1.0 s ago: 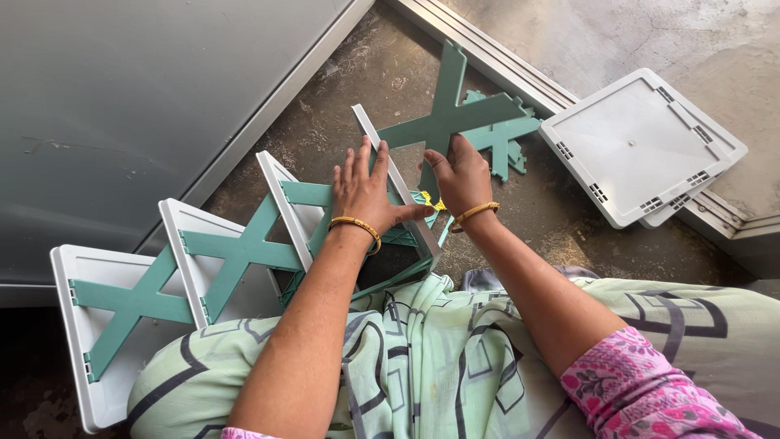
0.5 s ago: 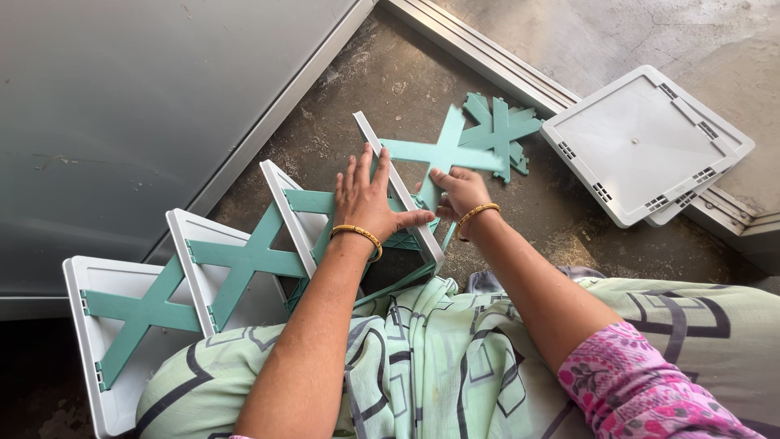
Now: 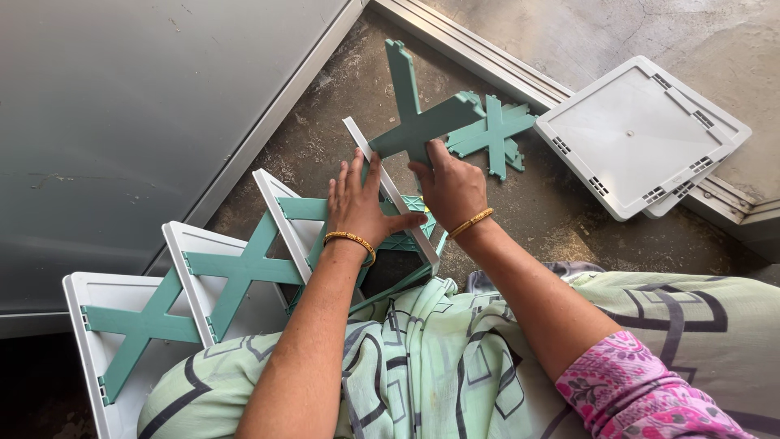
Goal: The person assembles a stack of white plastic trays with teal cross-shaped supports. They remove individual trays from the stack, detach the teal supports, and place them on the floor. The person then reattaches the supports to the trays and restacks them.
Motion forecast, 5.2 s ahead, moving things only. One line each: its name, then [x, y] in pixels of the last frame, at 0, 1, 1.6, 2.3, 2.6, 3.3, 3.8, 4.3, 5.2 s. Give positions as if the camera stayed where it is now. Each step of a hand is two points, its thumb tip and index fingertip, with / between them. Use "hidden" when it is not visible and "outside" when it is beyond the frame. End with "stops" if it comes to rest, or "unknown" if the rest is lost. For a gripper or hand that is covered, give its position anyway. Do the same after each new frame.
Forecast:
white tray rack with teal supports: [253, 266] [259, 264] [265, 251] [260, 246] [258, 253] [248, 262] [274, 261] [288, 256] [269, 239]
teal cross-shaped support: [417, 128] [507, 95] [509, 120] [481, 108] [472, 145] stops
teal cross-shaped support: [446, 216] [446, 216] [446, 216] [446, 216] [446, 216] [474, 212] [509, 176] [519, 161] [444, 129]
left hand: [426, 226]/[373, 150] [426, 225]/[371, 148] [432, 208]/[415, 163] [416, 205]/[416, 168] [416, 190]/[413, 151] [380, 191]/[355, 153] [388, 202]/[376, 168] [375, 214]/[341, 174] [329, 217]/[308, 185]
right hand: [413, 162]/[426, 150] [487, 116]/[481, 115] [504, 141]/[502, 134] [483, 123]/[483, 107] [454, 228]/[433, 211] [422, 213]/[434, 209] [436, 178]/[447, 174] [442, 151]/[450, 147] [448, 149]/[491, 126]

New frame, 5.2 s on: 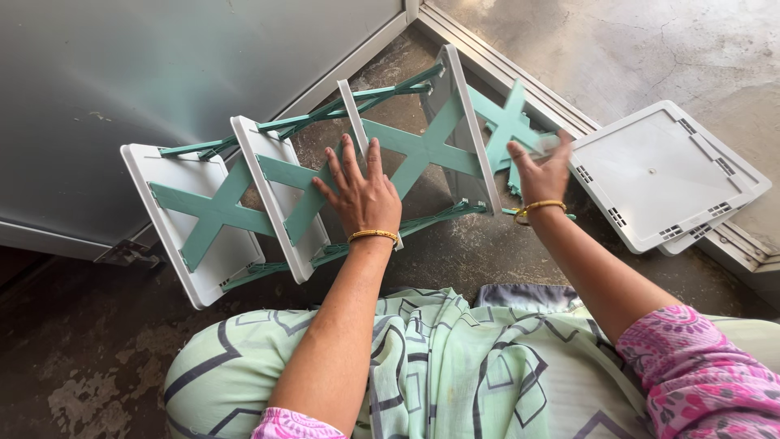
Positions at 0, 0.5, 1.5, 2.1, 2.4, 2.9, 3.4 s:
white tray rack with teal supports: [319, 180] [316, 176] [338, 196] [321, 189] stops
teal cross-shaped support: [507, 123] [517, 116] [522, 125] [513, 131] [514, 125] [504, 156] [510, 123]
left hand: [382, 176]/[373, 138] [383, 183]/[378, 178] [401, 201]/[387, 181] [444, 191]/[421, 143] [474, 183]/[452, 142] [471, 183]/[452, 169] [469, 181]/[451, 168]
right hand: [508, 141]/[551, 131] [488, 155]/[491, 163] [491, 160]/[495, 168] [488, 154]/[483, 163] [485, 158]/[488, 159] [488, 168]/[481, 176] [482, 157]/[501, 146]

